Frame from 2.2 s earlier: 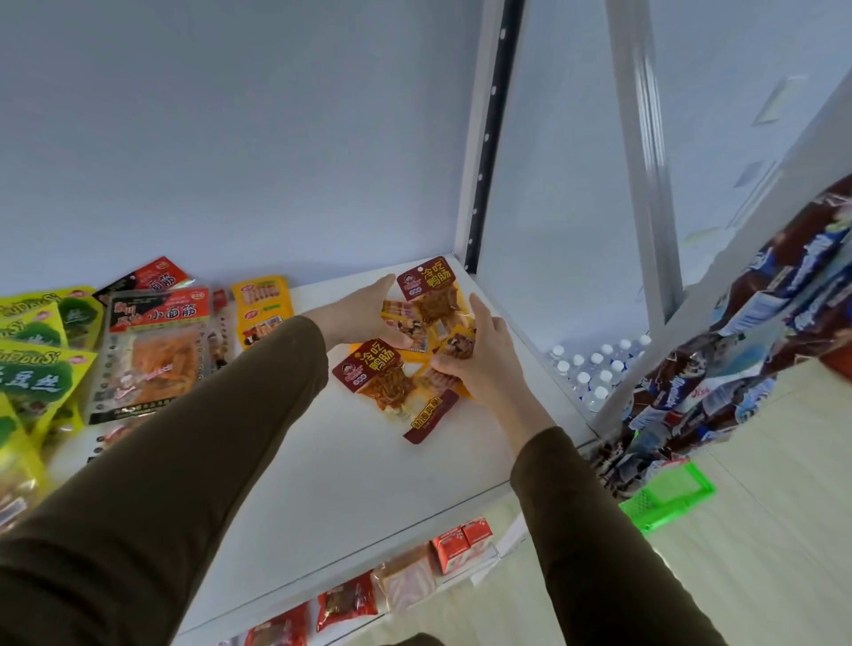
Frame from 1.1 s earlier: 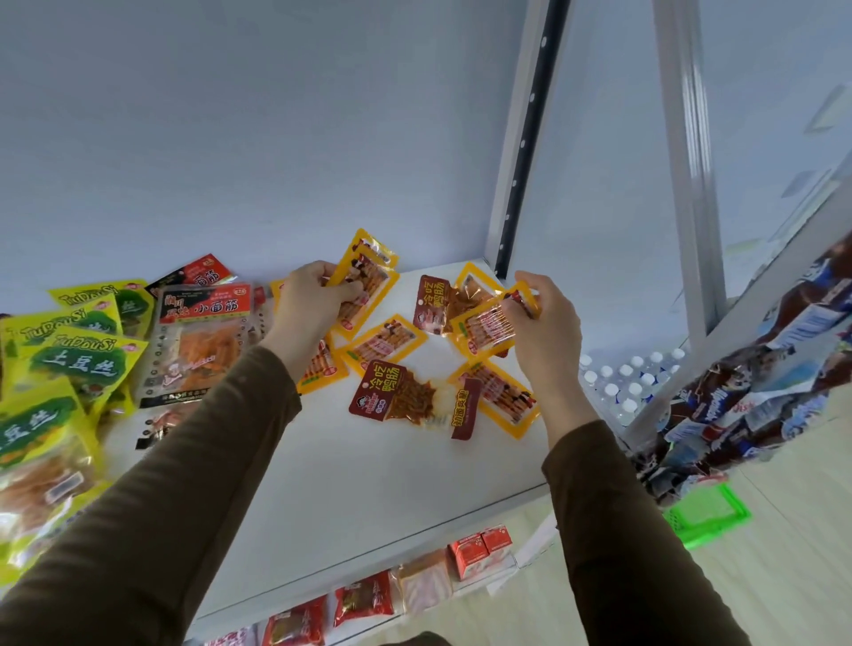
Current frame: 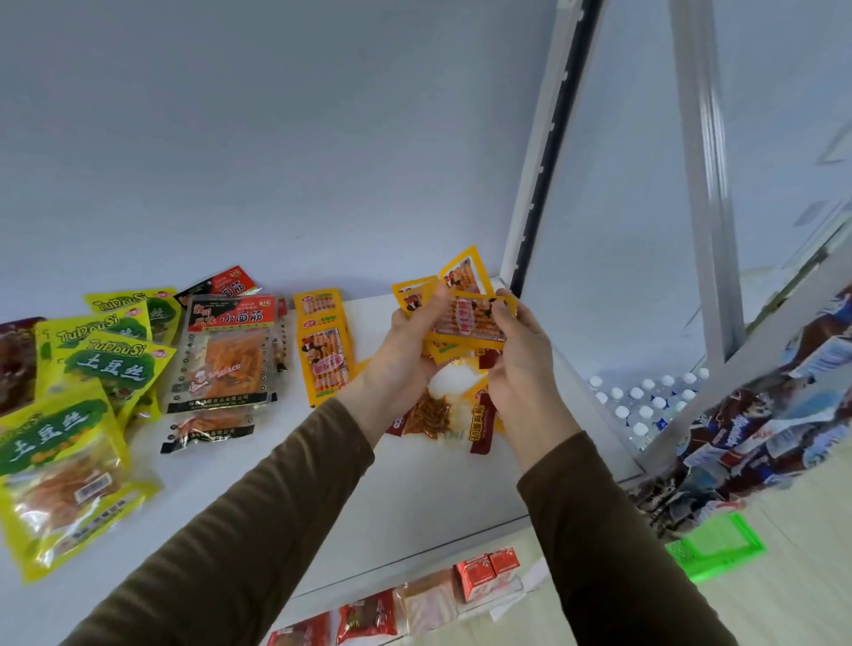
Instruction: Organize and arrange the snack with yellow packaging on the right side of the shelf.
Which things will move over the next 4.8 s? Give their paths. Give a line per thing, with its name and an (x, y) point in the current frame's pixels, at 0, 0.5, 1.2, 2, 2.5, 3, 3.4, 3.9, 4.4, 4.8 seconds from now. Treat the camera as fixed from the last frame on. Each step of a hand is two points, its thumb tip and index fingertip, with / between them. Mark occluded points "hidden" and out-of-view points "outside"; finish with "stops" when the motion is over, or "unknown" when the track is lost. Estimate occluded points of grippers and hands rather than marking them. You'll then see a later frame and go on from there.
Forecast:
bunch of small yellow snack packets: (423, 304) (449, 287) (412, 305) (327, 323) (325, 333) (374, 330) (375, 343) (408, 357) (396, 349) (385, 313)
small yellow snack packet: (473, 318) (464, 331) (460, 295) (345, 332) (337, 337) hidden hidden hidden hidden hidden
small yellow snack packet: (406, 363) (406, 363) (406, 363) (395, 363) (400, 314) (378, 328) (377, 342) (409, 356) (399, 349) hidden
small yellow snack packet: (479, 390) (479, 390) (479, 390) (479, 390) (479, 390) (479, 390) (479, 390) (509, 412) (468, 325) (395, 318)
left hand: (450, 290)/(450, 304) (468, 342)/(446, 308) (423, 292)/(426, 289) (345, 319)/(336, 308) (340, 323)/(331, 308) (367, 303)/(383, 304) (385, 330)/(381, 318) (421, 343)/(411, 331) (402, 329)/(401, 326) (403, 305)/(389, 302)
right hand: (490, 305)/(490, 293) (469, 294)/(460, 304) (462, 281)/(454, 285) (417, 363)/(383, 342) (401, 307)/(411, 312) (385, 303)/(386, 305) (492, 307)/(492, 299) (510, 397)/(526, 373) (481, 299)/(472, 292) (405, 297)/(412, 298)

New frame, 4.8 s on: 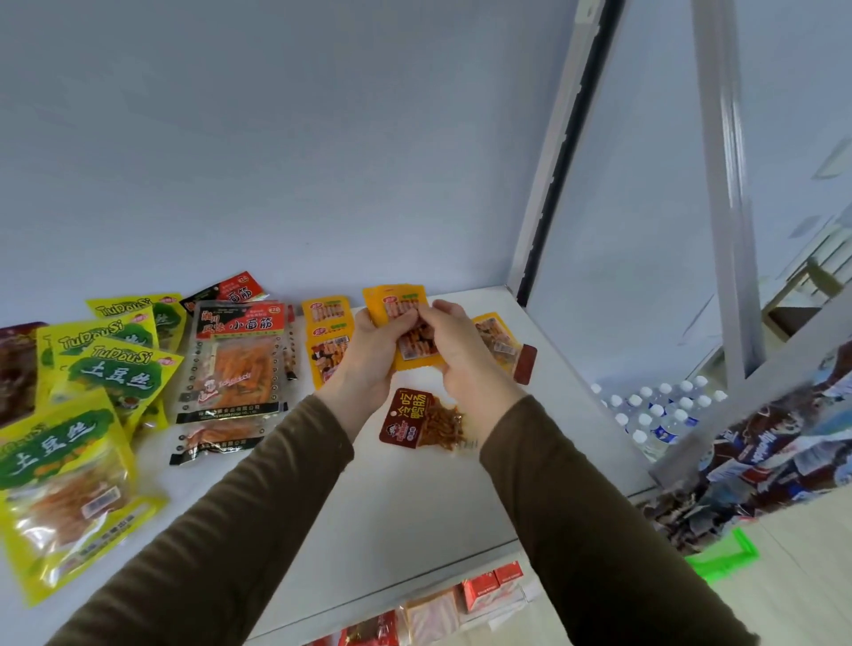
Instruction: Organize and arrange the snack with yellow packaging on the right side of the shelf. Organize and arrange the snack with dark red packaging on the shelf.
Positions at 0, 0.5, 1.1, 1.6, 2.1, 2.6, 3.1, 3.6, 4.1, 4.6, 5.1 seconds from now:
small yellow snack packet: (410, 328) (390, 318) stops
small yellow snack packet: (494, 334) (494, 334) (494, 334) (491, 338) (488, 356) (466, 318) (401, 368) stops
dark red snack packet: (433, 424) (433, 424) (433, 424) (456, 429) (456, 450) (447, 496) (429, 504) (424, 501) (426, 525) (350, 578) outside
dark red snack packet: (506, 354) (506, 354) (506, 354) (499, 369) (496, 384) (501, 441) (473, 447) (481, 457) (523, 434) (398, 566) outside
left hand: (417, 315)/(401, 310) (404, 301)/(389, 302) (397, 297)/(367, 277) (490, 383)/(485, 345) (487, 415)/(485, 370) (486, 459)/(491, 409) (469, 467)/(469, 420) (417, 494)/(410, 426) (405, 483)/(418, 463) (326, 492)/(314, 442) outside
right hand: (418, 306)/(424, 306) (399, 311)/(390, 303) (453, 296)/(451, 278) (478, 349)/(504, 351) (473, 359)/(494, 359) (457, 302)/(460, 297) (398, 356)/(426, 354) (456, 442)/(476, 404) (512, 376)/(514, 381) (386, 472)/(375, 472) (43, 559)/(29, 561)

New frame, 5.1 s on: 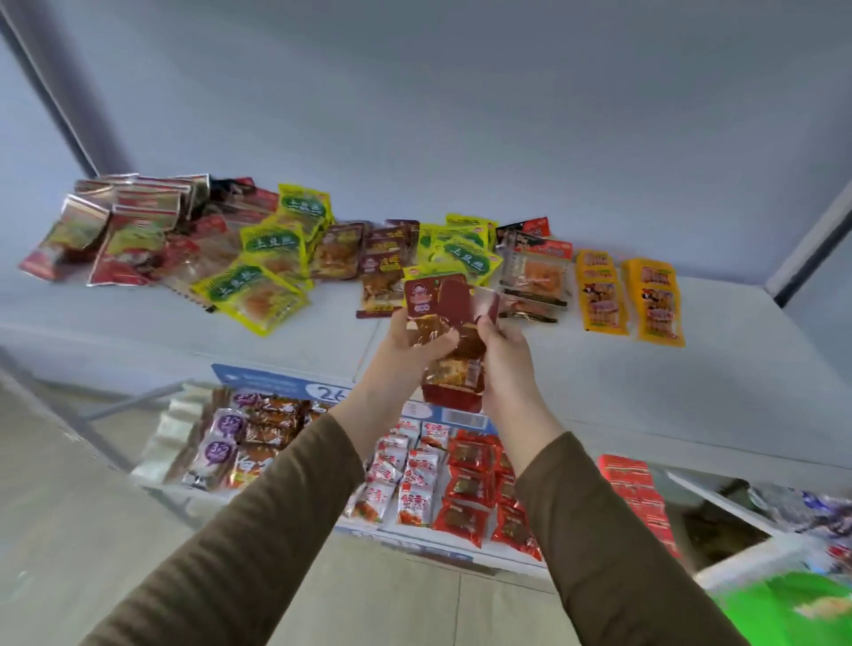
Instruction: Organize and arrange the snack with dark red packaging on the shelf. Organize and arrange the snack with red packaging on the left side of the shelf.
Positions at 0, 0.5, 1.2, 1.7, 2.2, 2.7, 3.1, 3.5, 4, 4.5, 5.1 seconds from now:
dark red snack packet: (429, 333) (329, 307) (332, 256) (372, 276) (379, 264) stops
dark red snack packet: (458, 344) (347, 313) (360, 273) (381, 279) (371, 305) (367, 297) stops
red and green snack bag: (67, 240) (67, 240) (67, 240) (67, 240) (67, 240) (67, 240) (67, 240) (67, 240) (74, 237) (76, 254) (82, 270)
left hand: (458, 334)/(443, 313) (337, 307)/(324, 286) (323, 264)/(326, 238) (358, 269)/(360, 255) (354, 282)/(361, 272) (324, 255)/(325, 227) (189, 228)/(182, 197) (69, 215)/(81, 196) (54, 221)/(51, 193) (70, 210)/(67, 196) (77, 209)/(76, 201)
right hand: (479, 318)/(473, 317) (348, 305)/(364, 298) (363, 265)/(379, 256) (389, 268)/(408, 254) (382, 280)/(401, 264) (337, 243)/(359, 223) (189, 218)/(221, 194) (94, 220)/(126, 195) (61, 221)/(88, 196) (62, 212)/(95, 193) (80, 216)/(123, 220)

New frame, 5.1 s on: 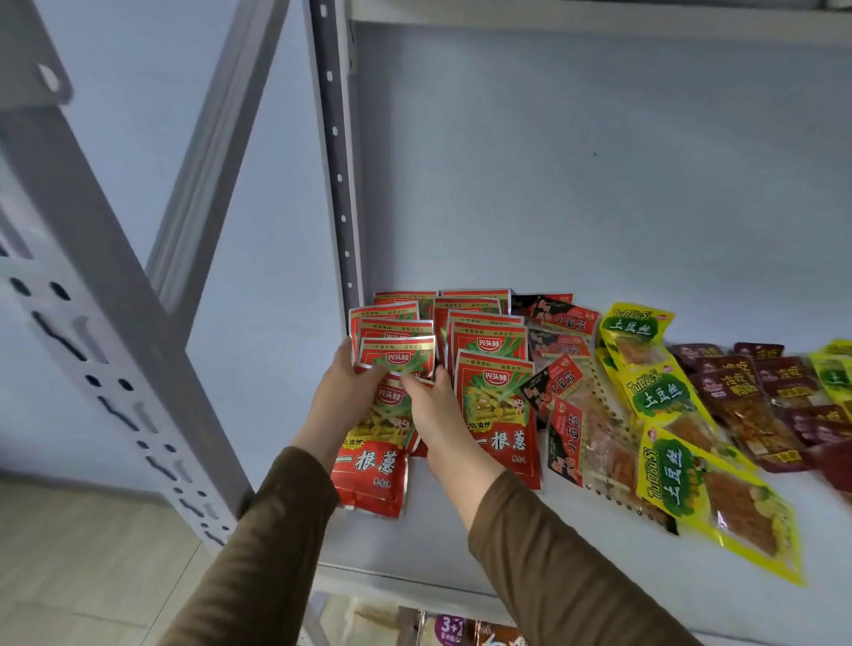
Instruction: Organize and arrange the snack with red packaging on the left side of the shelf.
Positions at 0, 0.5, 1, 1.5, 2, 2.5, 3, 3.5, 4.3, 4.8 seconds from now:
red and green snack bag: (379, 437) (381, 445) (382, 448) (389, 454) (383, 455) (399, 456) stops
red and green snack bag: (497, 418) (497, 418) (497, 418) (497, 418) (497, 418) (497, 418) (509, 436) (510, 437) (480, 451) (480, 451)
red and green snack bag: (489, 342) (489, 342) (489, 342) (489, 342) (489, 342) (489, 342) (489, 342) (505, 348) (486, 361) (487, 364)
left hand: (387, 356)/(361, 337) (396, 341)/(388, 334) (351, 325)/(337, 317) (380, 408)/(347, 373) (383, 381)/(375, 359) (436, 366)/(426, 319) (496, 412)/(512, 362) (495, 363)/(492, 323) (482, 334)/(477, 336) (485, 336)/(464, 332)
right hand: (402, 369)/(425, 361) (412, 335)/(433, 338) (439, 332)/(416, 348) (422, 403)/(448, 369) (414, 384)/(442, 365) (484, 382)/(507, 349) (529, 395)/(531, 359) (561, 336)/(563, 322) (512, 333)/(499, 331) (528, 325)/(505, 330)

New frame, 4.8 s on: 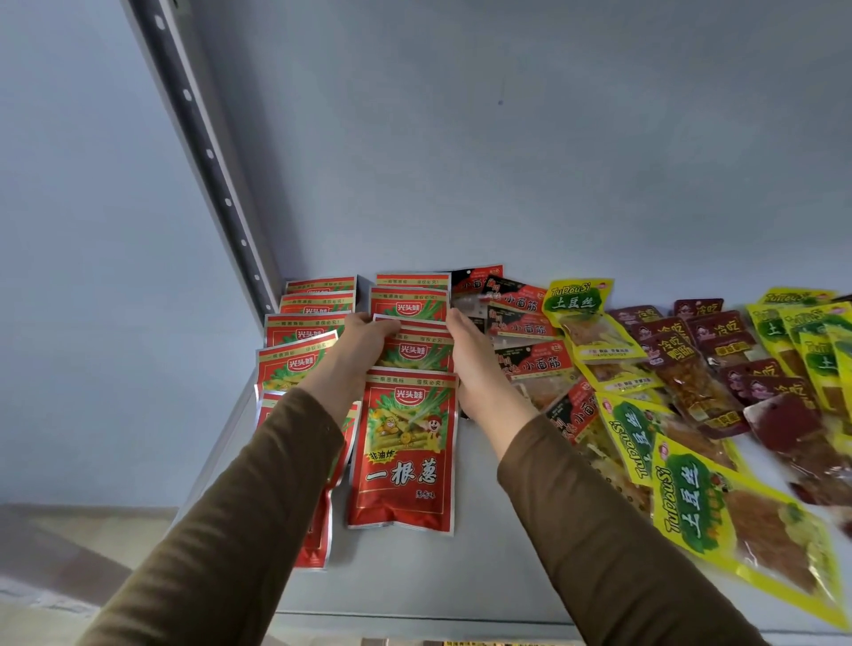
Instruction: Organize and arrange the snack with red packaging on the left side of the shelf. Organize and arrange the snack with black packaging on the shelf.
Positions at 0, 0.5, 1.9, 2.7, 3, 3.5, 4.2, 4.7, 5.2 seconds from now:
red and green snack bag: (313, 480) (313, 480) (280, 469) (272, 474) (286, 468) stops
red and green snack bag: (405, 450) (405, 450) (398, 465) (391, 467) (388, 468) (395, 458) stops
red and green snack bag: (413, 352) (413, 354) (405, 368) stops
clear snack packet with black and red trim: (595, 437) (595, 437) (595, 437) (595, 437) (595, 437) (595, 437) (589, 435) (561, 457) (547, 459)
left hand: (404, 323)/(386, 319) (391, 318)/(395, 329) (320, 477)/(296, 409) (311, 475)/(288, 410) (298, 435)/(260, 382) (334, 417)/(306, 355) (583, 437)/(560, 390) (517, 424)/(537, 369) (544, 407)/(521, 355)
right hand: (449, 306)/(427, 313) (459, 310)/(433, 319) (360, 474)/(376, 410) (368, 469)/(389, 407) (365, 474)/(391, 408) (401, 449)/(425, 395) (604, 446)/(598, 395) (560, 434)/(559, 387) (564, 386)/(566, 351)

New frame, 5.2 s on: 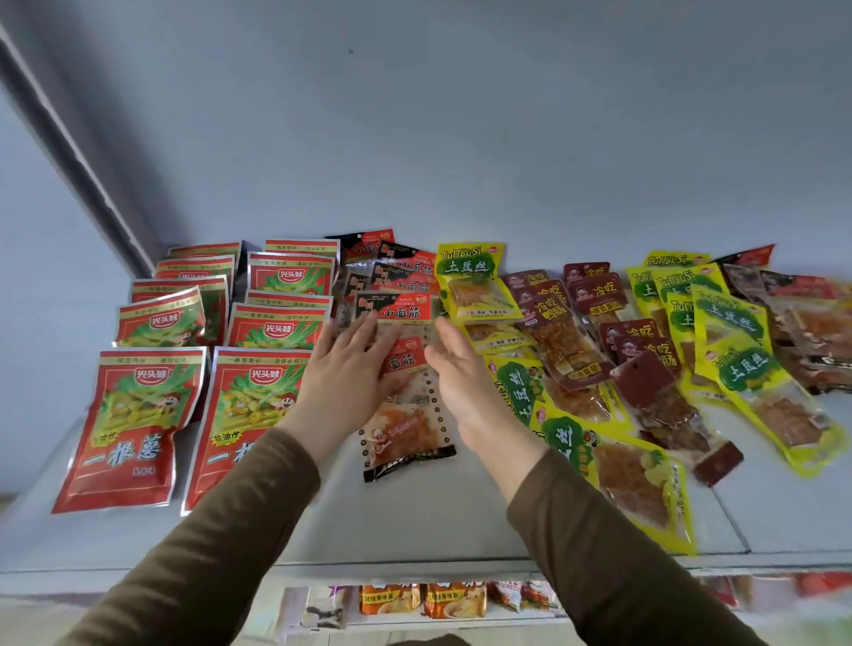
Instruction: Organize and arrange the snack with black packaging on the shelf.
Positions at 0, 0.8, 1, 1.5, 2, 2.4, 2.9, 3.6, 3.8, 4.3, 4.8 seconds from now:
clear snack packet with black and red trim: (403, 413) (401, 424) (396, 425) (396, 425) (396, 425) (396, 425) (396, 425) (400, 428) (400, 428) (400, 429) (388, 425)
clear snack packet with black and red trim: (403, 278) (385, 282) (383, 283) (396, 290) (394, 287) (395, 287) (394, 288) stops
left hand: (411, 365)/(397, 316) (405, 356)/(378, 306) (408, 338)/(366, 285) (380, 298)/(359, 265) (387, 284)/(350, 278) (362, 257)/(378, 278) (360, 256)/(370, 276) (387, 375)/(365, 347) (379, 354)/(380, 352) (425, 405)/(407, 347) (438, 414)/(422, 356)
right hand: (428, 344)/(439, 311) (410, 287)/(431, 282) (424, 280)/(443, 285) (430, 268)/(428, 274) (427, 260)/(422, 273) (433, 252)/(411, 274) (437, 269)/(438, 270) (451, 318)/(443, 317) (446, 316)/(442, 315) (454, 331)/(440, 331) (432, 271)/(418, 289)

